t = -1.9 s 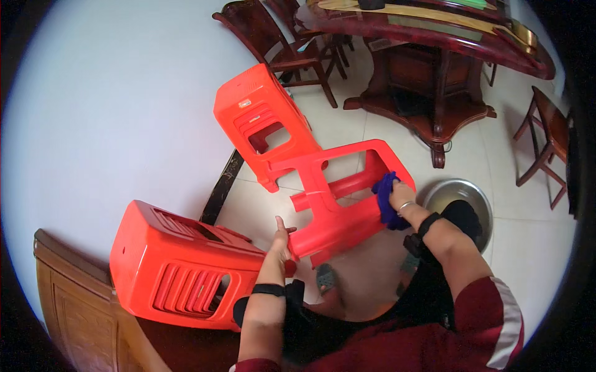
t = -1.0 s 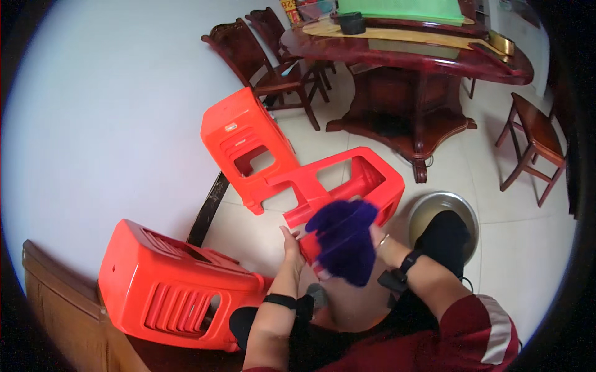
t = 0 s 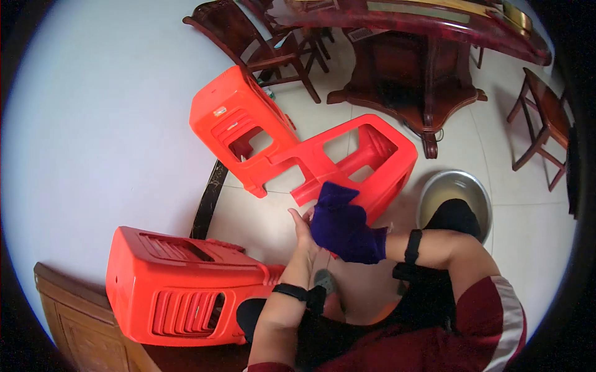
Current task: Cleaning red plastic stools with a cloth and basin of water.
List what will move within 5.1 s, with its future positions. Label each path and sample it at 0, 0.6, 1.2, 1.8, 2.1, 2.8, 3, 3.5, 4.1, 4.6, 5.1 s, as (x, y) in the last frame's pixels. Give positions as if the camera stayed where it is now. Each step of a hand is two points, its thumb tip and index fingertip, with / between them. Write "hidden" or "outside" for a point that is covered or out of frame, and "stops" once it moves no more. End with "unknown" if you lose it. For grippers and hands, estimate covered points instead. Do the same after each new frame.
red plastic stool with open sides: (346, 172) (334, 177) (321, 182) (316, 191) (312, 192) (323, 191) (324, 194) (328, 193) (329, 193) (357, 172) (366, 182)
purple cloth: (345, 226) (358, 242) (365, 191) (357, 184) (354, 201) (381, 195) (377, 198) (397, 184) (421, 149) (345, 194) (317, 198)
left hand: (289, 209)/(318, 206) (287, 214)/(308, 214) (282, 196)/(299, 190) (253, 203)/(269, 197) (232, 202)/(250, 191) (245, 198)/(239, 194) (252, 204)/(243, 209) (263, 201)/(250, 207) (266, 199)/(267, 208) (270, 193)/(273, 200) (285, 201)/(310, 196)
right hand: (326, 232)/(327, 225) (340, 247)/(332, 244) (356, 217)/(341, 214) (339, 190)/(328, 180) (332, 194)/(321, 197) (363, 170)/(360, 174) (363, 183)/(366, 186) (382, 182)/(388, 183) (397, 138)/(406, 134) (327, 204)/(326, 197) (304, 199)/(308, 192)

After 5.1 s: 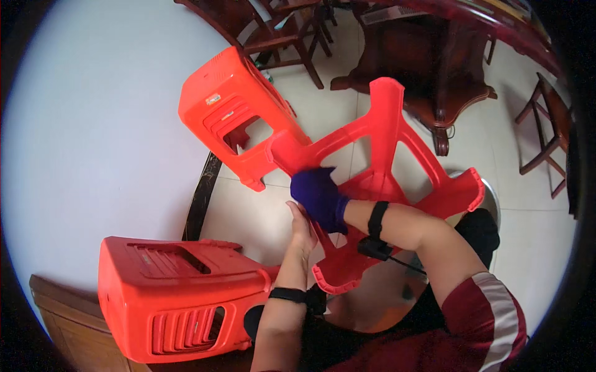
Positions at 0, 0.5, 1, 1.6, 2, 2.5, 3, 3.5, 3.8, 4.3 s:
purple cloth: (319, 197) (352, 234) (351, 243) (349, 247) (357, 250) (358, 249) (354, 252) (365, 249) (411, 220) (393, 229)
left hand: (286, 200)/(311, 195) (308, 175)/(309, 171) (308, 178)/(310, 173) (308, 185)/(310, 178) (309, 188)/(310, 181) (312, 188)/(312, 182) (309, 190)/(308, 184) (309, 185)/(309, 182) (309, 182)/(303, 182) (345, 275)/(336, 263)
right hand: (305, 199)/(309, 191) (331, 250)/(330, 246) (337, 262)/(338, 260) (341, 263)/(338, 260) (360, 262)/(353, 259) (359, 271)/(346, 266) (355, 265)/(353, 262) (366, 279)/(337, 265) (408, 249)/(384, 217) (369, 241)/(360, 228)

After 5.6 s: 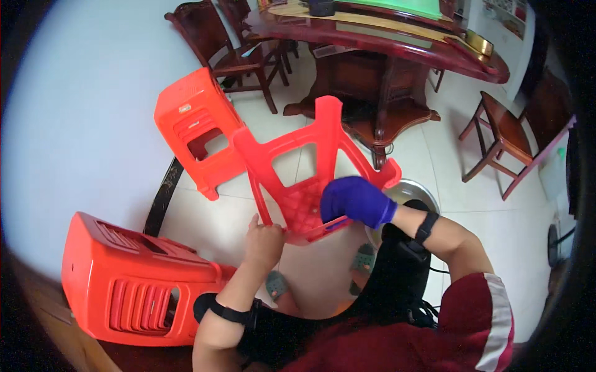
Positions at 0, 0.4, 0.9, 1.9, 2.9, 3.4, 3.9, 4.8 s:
red plastic stool with open sides: (312, 181) (292, 184) (290, 188) (274, 200) stops
purple cloth: (357, 202) (384, 208) (393, 165) (347, 178) (353, 190) (348, 198) (356, 225) (351, 192)
left hand: (284, 233)/(275, 235) (349, 239)/(332, 236) (342, 248)/(339, 243) (351, 253)/(347, 247) (348, 268)/(345, 264) (353, 257)/(351, 252) (348, 257)/(347, 252) (354, 251)/(351, 246)
right hand: (341, 218)/(327, 213) (368, 203)/(365, 177) (376, 180)/(374, 150) (331, 164)/(325, 172) (338, 192)/(339, 190) (338, 207)/(339, 203) (346, 245)/(345, 241) (331, 181)/(334, 177)

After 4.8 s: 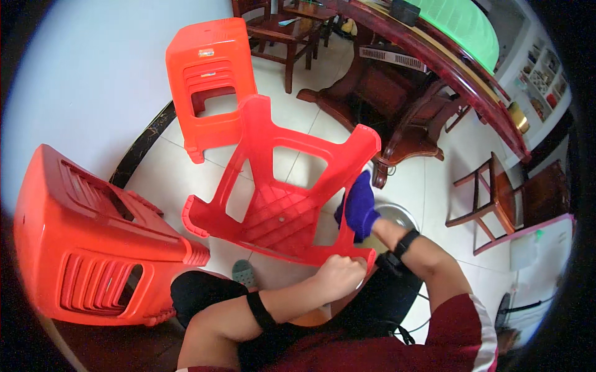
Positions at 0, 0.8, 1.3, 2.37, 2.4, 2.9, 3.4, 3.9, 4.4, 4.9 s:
red plastic stool with open sides: (282, 195) (291, 194) (280, 187) (319, 202) (318, 201) (318, 201) (316, 206) (308, 215) stops
purple cloth: (359, 206) (426, 235) (317, 265) (326, 252) (323, 255) (332, 239) (295, 253) (252, 226) (302, 283) (280, 200)
left hand: (355, 272)/(352, 266) (333, 203)/(313, 174) (208, 180)/(191, 178) (298, 238)/(292, 226) (300, 240)/(295, 226) (312, 236)/(295, 198) (227, 147)/(216, 138) (226, 152)/(222, 162) (208, 155)/(215, 164) (188, 159)/(216, 172)
right hand: (343, 189)/(346, 185) (408, 249)/(410, 205) (289, 265)/(293, 256) (312, 264)/(296, 260) (305, 267)/(289, 263) (298, 245)/(286, 229) (286, 277)/(276, 267) (231, 239)/(227, 228) (291, 308)/(280, 301) (260, 201)/(260, 187)

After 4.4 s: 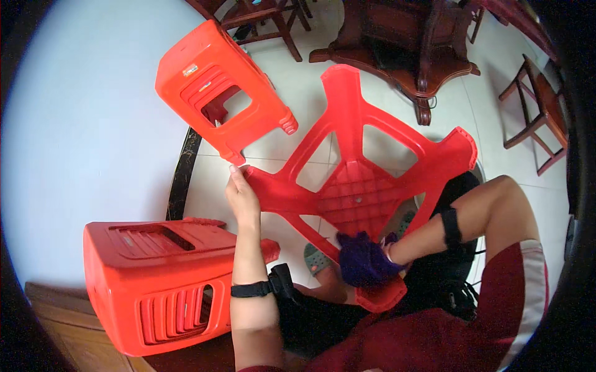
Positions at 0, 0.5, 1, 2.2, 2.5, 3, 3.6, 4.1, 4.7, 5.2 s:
red plastic stool with open sides: (356, 191) (360, 186) (357, 182) (359, 181) (352, 179) (349, 174) (348, 174) (355, 182) (349, 177) (346, 179)
purple cloth: (366, 259) (319, 184) (311, 195) (309, 207) (312, 202) (321, 202) (311, 200) (297, 172) (335, 201) (353, 213)
left hand: (232, 166)/(247, 168) (217, 177)/(250, 176) (222, 181)/(255, 176) (224, 180)/(257, 178) (228, 174)/(258, 174) (229, 169)/(257, 174) (227, 169)/(257, 171) stops
right hand: (358, 288)/(347, 282) (298, 193)/(293, 178) (278, 193)/(277, 184) (296, 216)/(299, 212) (294, 209)/(299, 205) (319, 212)/(320, 208) (307, 211)/(302, 206) (278, 183)/(267, 169) (332, 218)/(333, 212) (348, 245)/(350, 242)

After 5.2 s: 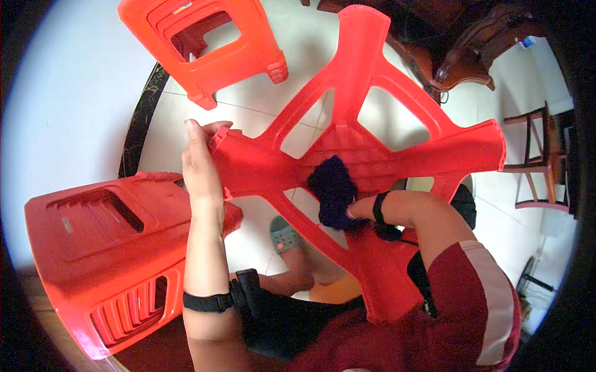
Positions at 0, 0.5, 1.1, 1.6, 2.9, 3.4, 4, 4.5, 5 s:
red plastic stool with open sides: (354, 166) (352, 175) (368, 175) (373, 172) (390, 147) (342, 154) (329, 185) (341, 180) (351, 156)
purple cloth: (334, 193) (339, 221) (366, 226) (396, 265) (320, 235) (387, 210) (344, 231) (304, 224) (236, 173)
left hand: (187, 119)/(229, 127) (194, 121)/(230, 127) (238, 114)/(253, 120) (239, 113)/(253, 113) (270, 236)/(314, 218) (198, 166)/(206, 155) (187, 195)/(220, 171) (159, 160)/(207, 142) (152, 178)/(203, 143)
right hand: (323, 229)/(325, 225) (317, 236)/(318, 246) (371, 254)/(373, 260) (412, 293)/(411, 280) (313, 240)/(312, 233) (372, 226)/(356, 223) (338, 266)/(339, 261) (292, 243)/(278, 232) (223, 186)/(218, 170)

